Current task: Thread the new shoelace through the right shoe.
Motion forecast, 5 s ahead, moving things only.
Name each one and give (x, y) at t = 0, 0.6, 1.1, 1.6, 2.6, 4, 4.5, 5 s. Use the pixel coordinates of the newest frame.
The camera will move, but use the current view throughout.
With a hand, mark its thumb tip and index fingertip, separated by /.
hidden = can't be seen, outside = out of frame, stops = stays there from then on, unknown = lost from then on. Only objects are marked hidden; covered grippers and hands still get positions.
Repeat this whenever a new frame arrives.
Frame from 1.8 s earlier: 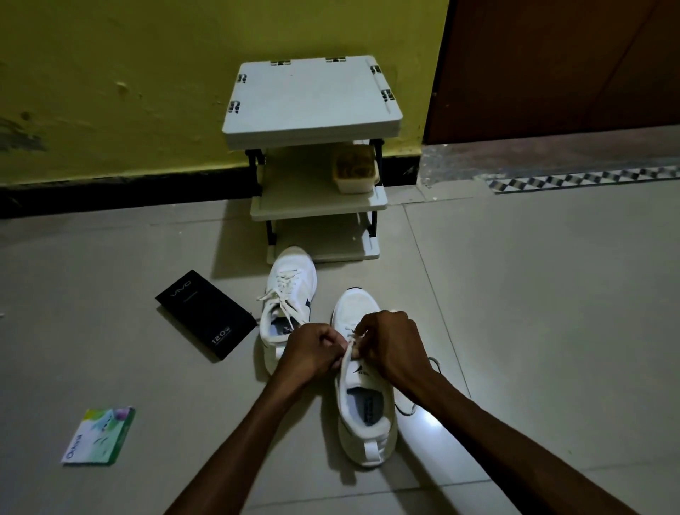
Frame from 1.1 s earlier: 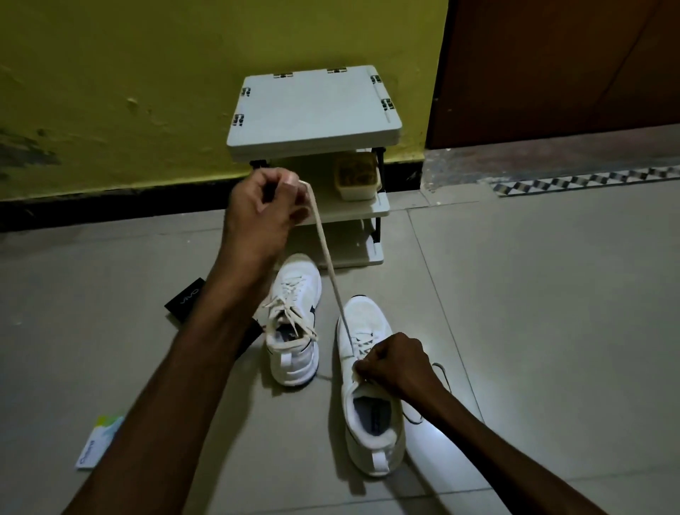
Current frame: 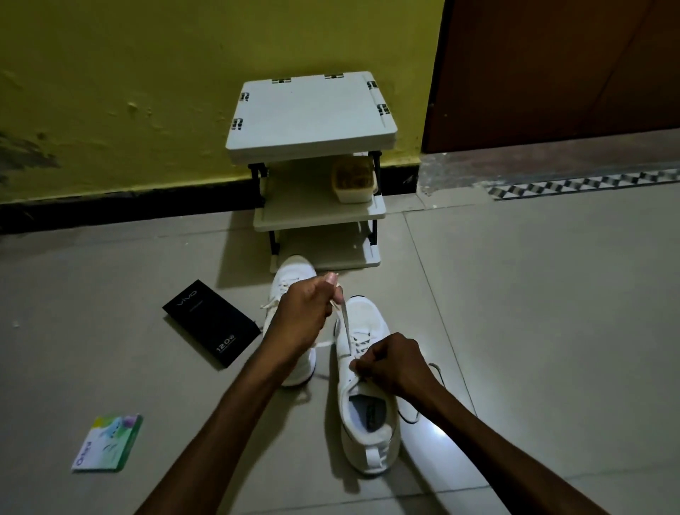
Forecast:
white shoelace: (348, 334) (365, 346) (369, 354) (370, 346) (384, 335) (383, 376) (379, 370) (365, 352)
left hand: (332, 272)/(342, 299) (355, 348)/(358, 350) (367, 358)/(374, 355) (367, 361)/(364, 338) (372, 362)/(367, 331) (361, 372)/(362, 350) stops
right hand: (353, 363)/(366, 373) (384, 377)/(382, 371) (391, 380)/(382, 370) (383, 383)/(376, 363) (410, 252)/(408, 257) (446, 411)/(458, 411) (384, 334)/(394, 344) (372, 351)/(396, 355)

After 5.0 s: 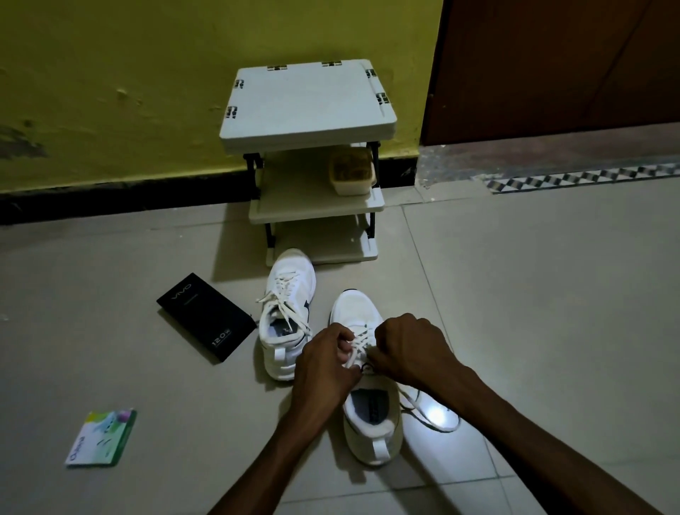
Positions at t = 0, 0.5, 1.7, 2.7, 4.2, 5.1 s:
white shoelace: (362, 346) (383, 347) (383, 323) (360, 336) (354, 336) (358, 343)
left hand: (360, 369)/(357, 343) (360, 367)/(354, 348) (351, 293)/(344, 285) (353, 326)/(358, 311) (345, 351)/(348, 359) (346, 350)/(348, 358)
right hand: (369, 345)/(394, 349) (402, 329)/(397, 334) (387, 334)/(387, 338) (360, 330)/(360, 332) (372, 374)/(375, 365) (342, 363)/(363, 379)

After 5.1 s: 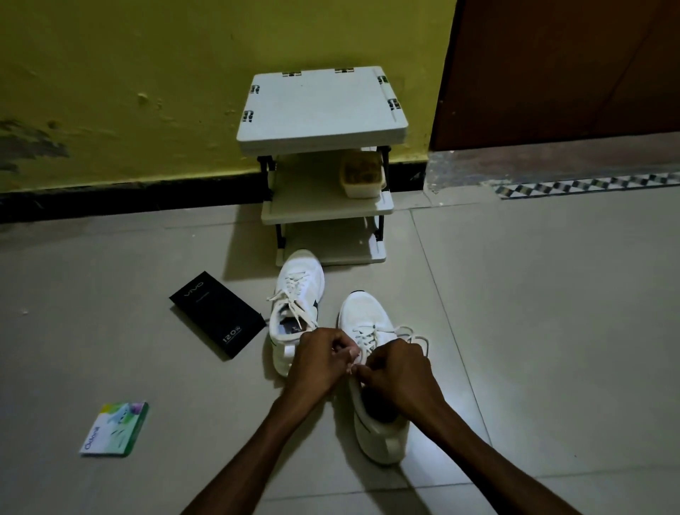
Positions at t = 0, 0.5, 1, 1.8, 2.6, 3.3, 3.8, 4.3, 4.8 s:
white shoelace: (367, 342) (357, 337) (358, 330) (364, 338) (366, 338) (367, 339) (376, 338) (371, 335) (369, 334)
left hand: (354, 349)/(356, 356) (339, 281)/(346, 277) (343, 276)/(339, 301) (347, 352)/(361, 343) (361, 324)/(372, 323) (364, 342)/(367, 347) (383, 343)/(378, 345) (379, 354)/(387, 361) (378, 350)/(380, 355)
right hand: (351, 361)/(371, 378) (358, 367)/(378, 381) (359, 367)/(376, 381) (379, 353)/(389, 363) (360, 342)/(380, 366) (376, 357)/(384, 360) (388, 361)/(388, 359) (383, 364)/(380, 357) (384, 357)/(381, 354)

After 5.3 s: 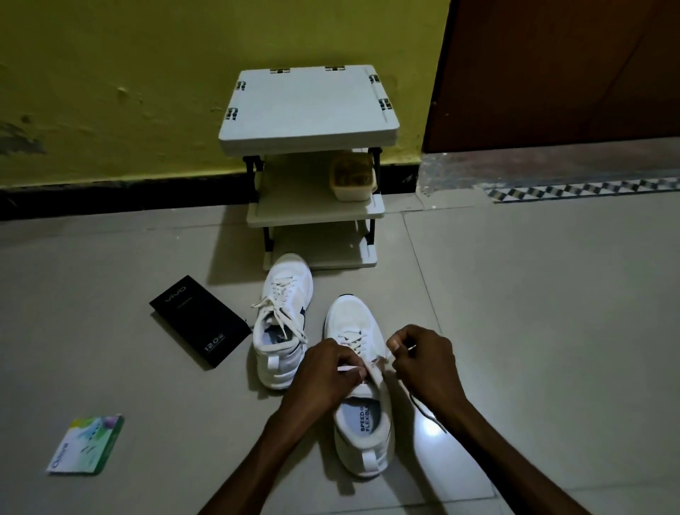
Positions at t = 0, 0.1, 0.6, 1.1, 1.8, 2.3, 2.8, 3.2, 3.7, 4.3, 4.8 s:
white shoelace: (382, 360) (382, 360) (361, 348) (359, 348) (386, 341) (362, 362) (360, 362) (382, 347) (396, 352) (371, 362) (405, 363)
left hand: (365, 367)/(371, 369) (366, 367)/(371, 368) (366, 368)/(368, 369) (369, 370)/(370, 373) (371, 370)/(367, 381) (357, 336)/(354, 335) (356, 360)/(357, 343) (369, 366)/(358, 344) (357, 362)/(351, 348) (358, 363)/(355, 352) (375, 346)/(381, 348)
right hand: (391, 350)/(389, 353) (394, 343)/(391, 350) (373, 372)/(376, 363) (378, 372)/(370, 367) (409, 273)/(403, 280) (354, 376)/(376, 369) (378, 359)/(383, 361) (398, 300)/(391, 307) (407, 290)/(398, 299) (381, 360)/(376, 349) (382, 308)/(396, 338)

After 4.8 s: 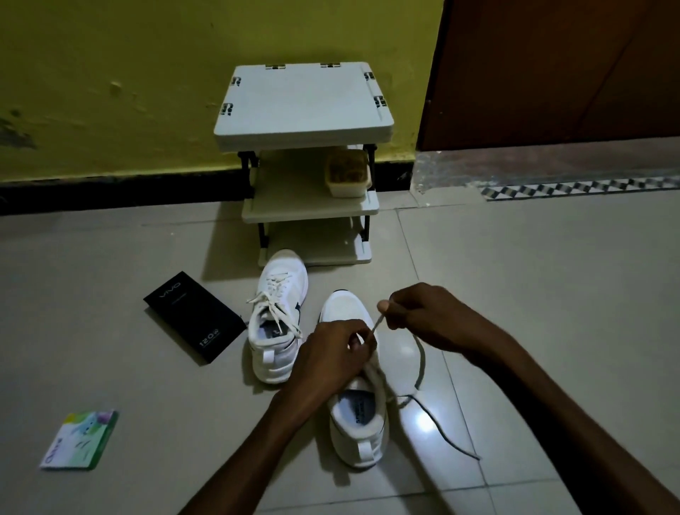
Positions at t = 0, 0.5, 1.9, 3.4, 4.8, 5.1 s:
white shoelace: (398, 356) (371, 330) (343, 344) (345, 342) stops
left hand: (370, 339)/(375, 342) (345, 298)/(336, 280) (334, 364)/(338, 364) (337, 356)/(338, 362) (311, 274)/(317, 279) (330, 308)/(337, 317)
right hand: (376, 302)/(390, 331) (377, 354)/(387, 360) (351, 375)/(361, 367) (346, 380)/(359, 382) (336, 385)/(347, 383) (336, 386)/(350, 386)

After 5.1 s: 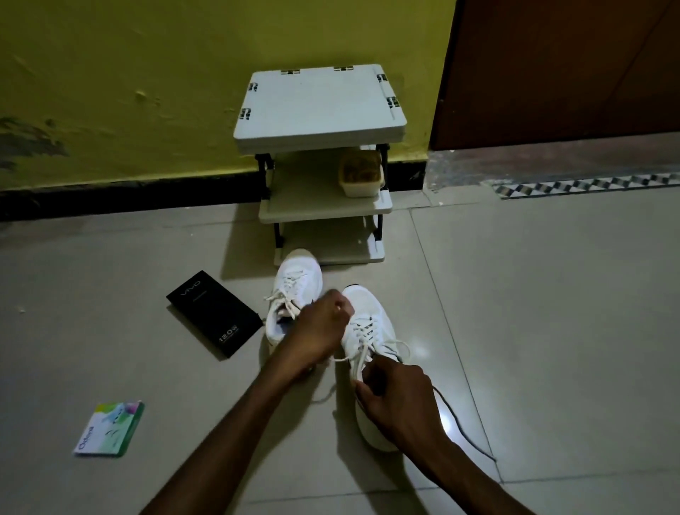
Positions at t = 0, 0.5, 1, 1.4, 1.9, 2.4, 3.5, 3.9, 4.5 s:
white sneaker: (371, 366) (372, 365) (371, 365) (372, 367) (375, 368) (378, 369) (382, 368) (387, 372) (383, 375)
white shoelace: (364, 340) (364, 338) (362, 333) (364, 334) (370, 339) (374, 339) (371, 327) (371, 330) (398, 356)
left hand: (346, 304)/(352, 313) (344, 285)/(337, 308) (353, 261)/(347, 296) (330, 288)/(345, 291) (349, 340)/(370, 336) (370, 353)/(375, 337) (388, 354)/(385, 340) (386, 389)/(392, 354) (380, 348)/(371, 300)
right hand: (351, 380)/(365, 380) (350, 381)/(368, 389) (350, 377)/(366, 384) (376, 356)/(386, 365) (391, 353)/(395, 358) (393, 360)/(396, 357) (389, 358)/(389, 356) (383, 363)/(386, 356) (391, 363)/(392, 360)

